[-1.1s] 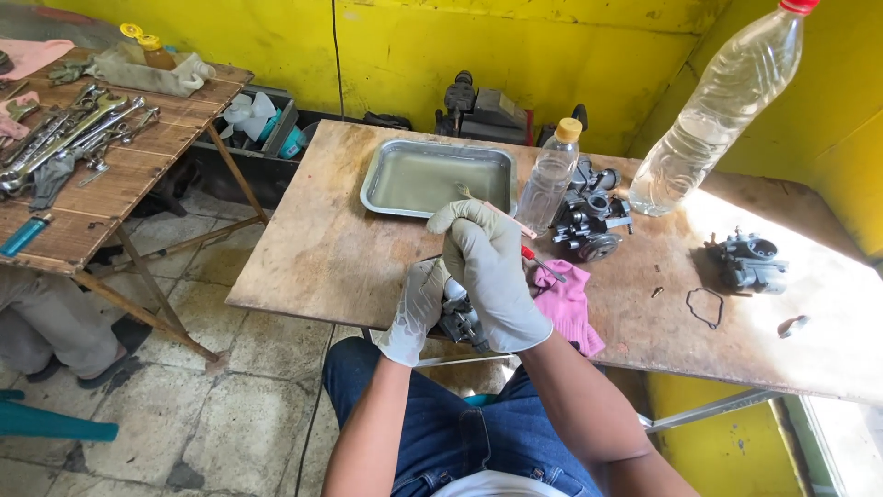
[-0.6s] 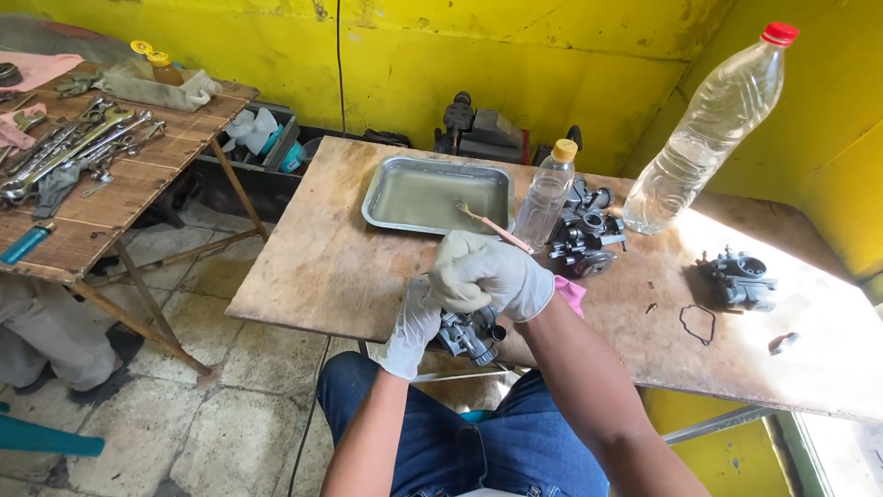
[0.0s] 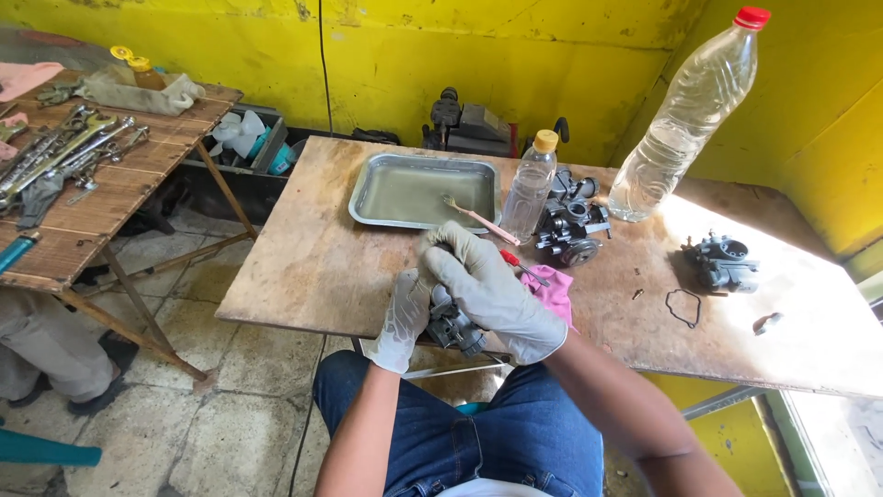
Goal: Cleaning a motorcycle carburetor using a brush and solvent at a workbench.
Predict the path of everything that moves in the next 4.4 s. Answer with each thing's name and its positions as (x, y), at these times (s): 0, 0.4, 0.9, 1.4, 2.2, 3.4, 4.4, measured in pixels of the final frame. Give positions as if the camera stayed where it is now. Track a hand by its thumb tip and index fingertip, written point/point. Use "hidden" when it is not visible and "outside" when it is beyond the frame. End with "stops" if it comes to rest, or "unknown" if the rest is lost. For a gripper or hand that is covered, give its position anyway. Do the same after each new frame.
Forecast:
grey metal carburetor: (450, 323) (466, 312) (465, 278) (467, 280) (482, 287) (481, 280) (485, 281)
dark-handled screwdriver: hidden (518, 289) (533, 294) (524, 302) (521, 315) stops
left hand: (432, 268)/(443, 285) (453, 261)/(464, 286) (454, 229)/(451, 248) (459, 233)/(456, 253) (493, 247)/(475, 267) (481, 242)/(468, 264) (490, 245)/(476, 266)
right hand: (426, 260)/(414, 259) (503, 307)/(502, 282) (525, 301)/(538, 283) (538, 315)/(533, 301) (547, 340)/(532, 319) (540, 327)/(541, 302) (538, 331)/(525, 308)

